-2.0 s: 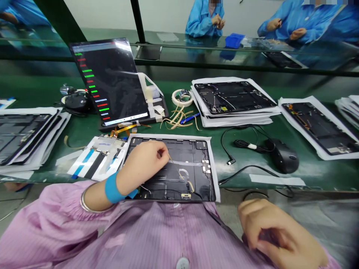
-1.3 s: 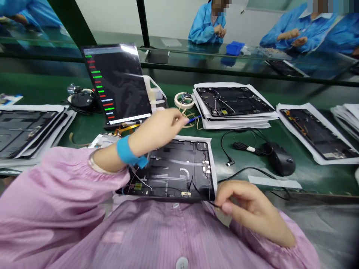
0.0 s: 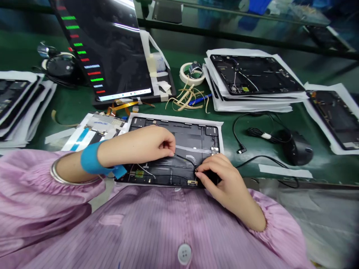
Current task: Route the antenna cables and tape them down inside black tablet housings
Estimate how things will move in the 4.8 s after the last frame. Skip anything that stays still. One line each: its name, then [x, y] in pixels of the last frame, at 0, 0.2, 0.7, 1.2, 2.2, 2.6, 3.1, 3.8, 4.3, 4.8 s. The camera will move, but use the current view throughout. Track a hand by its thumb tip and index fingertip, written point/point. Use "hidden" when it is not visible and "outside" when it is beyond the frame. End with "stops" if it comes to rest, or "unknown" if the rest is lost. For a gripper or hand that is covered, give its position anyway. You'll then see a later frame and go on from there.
thin black L-shaped flex cable: [184, 158] [188, 156] [187, 152] [188, 155] [174, 155] [174, 155] [173, 156] [173, 157] [174, 161] [174, 162]
left hand: [171, 151]/[173, 156] [177, 151]/[177, 154] [180, 147]/[182, 146] [173, 153]/[185, 143] [195, 192]/[198, 179] [196, 193]/[198, 179] [195, 191]/[198, 178] [193, 192]/[197, 182] [191, 185]/[194, 182] [191, 187]/[193, 184]
right hand: [200, 173]/[199, 175] [202, 173]/[200, 174] [201, 168]/[202, 172] [201, 168]/[203, 172] [199, 167]/[202, 170] [199, 167]/[202, 170] [198, 166]/[201, 170] [198, 168]/[202, 172] stops

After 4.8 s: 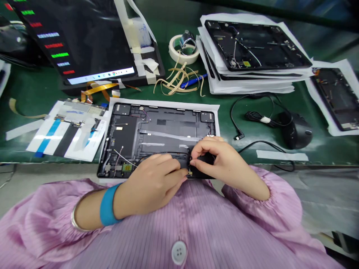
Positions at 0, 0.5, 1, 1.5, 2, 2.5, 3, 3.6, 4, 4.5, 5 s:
thin black L-shaped flex cable: [165, 152] [165, 143] [166, 143] [165, 146] [164, 145] [164, 150] [164, 151] [165, 144] [164, 147] [167, 143] [171, 144]
left hand: [184, 178]/[187, 174] [184, 181]/[187, 176] [188, 188]/[192, 181] [188, 188]/[191, 180] [189, 189]/[191, 181] [188, 187]/[190, 181] [188, 187]/[190, 181] [185, 186]/[189, 182] [185, 187]/[190, 182] [185, 187]/[190, 181] [163, 146]/[161, 137]
right hand: [193, 160]/[195, 162] [193, 158]/[196, 160] [193, 158]/[196, 160] [192, 157]/[196, 160] [192, 156]/[196, 160] [191, 158]/[195, 161] [191, 157]/[194, 161] [192, 157]/[195, 159] [191, 160]/[194, 158] [194, 161]/[195, 155] [197, 174]/[190, 164]

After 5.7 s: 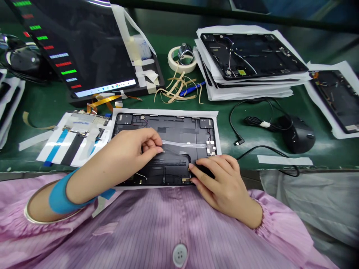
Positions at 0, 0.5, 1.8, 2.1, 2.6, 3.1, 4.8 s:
thin black L-shaped flex cable: [171, 153] [171, 152] [171, 152] [171, 152] [170, 152] [162, 151] [170, 150]
left hand: [162, 149]/[159, 147] [164, 151]/[162, 145] [162, 150]/[161, 144] [161, 149]/[160, 144] [160, 149]/[160, 144] [155, 149]/[155, 142] [109, 179]/[107, 187]
right hand: [196, 178]/[190, 168] [195, 175]/[190, 165] [192, 165]/[182, 152] [192, 165]/[179, 152] [189, 166]/[176, 152] [178, 166]/[166, 151] [212, 146]/[221, 151]

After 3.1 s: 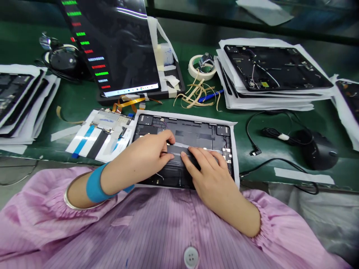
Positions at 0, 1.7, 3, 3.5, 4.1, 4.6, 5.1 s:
black tablet housing on white liner: [182, 152] [178, 151] hidden outside stops
black tablet housing on white liner: [277, 67] [277, 67] [277, 67] [277, 67] [277, 67] [292, 61] [348, 48]
left hand: [173, 152]/[174, 145] [127, 176]/[123, 184] unknown
right hand: [194, 171]/[182, 155] [229, 155]/[237, 160] unknown

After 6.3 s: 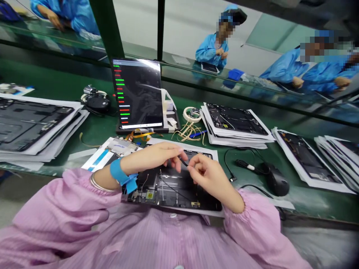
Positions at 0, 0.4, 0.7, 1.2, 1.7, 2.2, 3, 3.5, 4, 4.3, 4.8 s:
straight black flex cable: [185, 162] [213, 165] [211, 159] [215, 172] [220, 187] [217, 187] [217, 188] [197, 182] [190, 177] [188, 176] [186, 176]
tan adhesive backing strip: hidden hidden hidden hidden hidden [211, 179] [193, 134] hidden hidden hidden hidden
left hand: [185, 152]/[188, 162] [218, 155]/[220, 161] [225, 169]/[225, 171] [216, 183]/[217, 186] [224, 194]/[219, 188] [207, 172]/[207, 176] [196, 139]/[190, 137] [191, 179]/[190, 174] [182, 171]/[179, 169] [180, 171]/[177, 166] [178, 172]/[176, 165]
right hand: [188, 168]/[188, 168] [214, 170]/[209, 173] [233, 172]/[225, 168] [227, 181]/[225, 188] [225, 187]/[223, 187] [226, 197]/[227, 198] [232, 199]/[235, 204] [209, 191]/[215, 170] [208, 187]/[210, 173] [210, 190]/[205, 180] [209, 193]/[197, 179]

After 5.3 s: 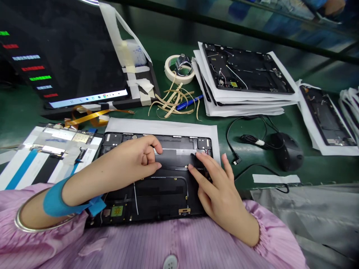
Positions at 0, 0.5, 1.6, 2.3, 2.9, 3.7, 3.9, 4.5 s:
straight black flex cable: [173, 168] [173, 168] [165, 167] [151, 165] [143, 164] hidden hidden hidden
left hand: [161, 164]/[159, 155] [159, 164]/[158, 155] [159, 164]/[160, 155] [146, 164]/[145, 150] [136, 158]/[139, 149] [221, 199]/[216, 199] [226, 211]/[225, 207] [207, 213]/[218, 215]
right hand: [204, 184]/[189, 168] [203, 184]/[188, 168] [188, 181]/[171, 167] [173, 182]/[157, 165] [160, 177]/[148, 168] [222, 193]/[222, 181] [231, 210]/[230, 209] [213, 205]/[209, 206]

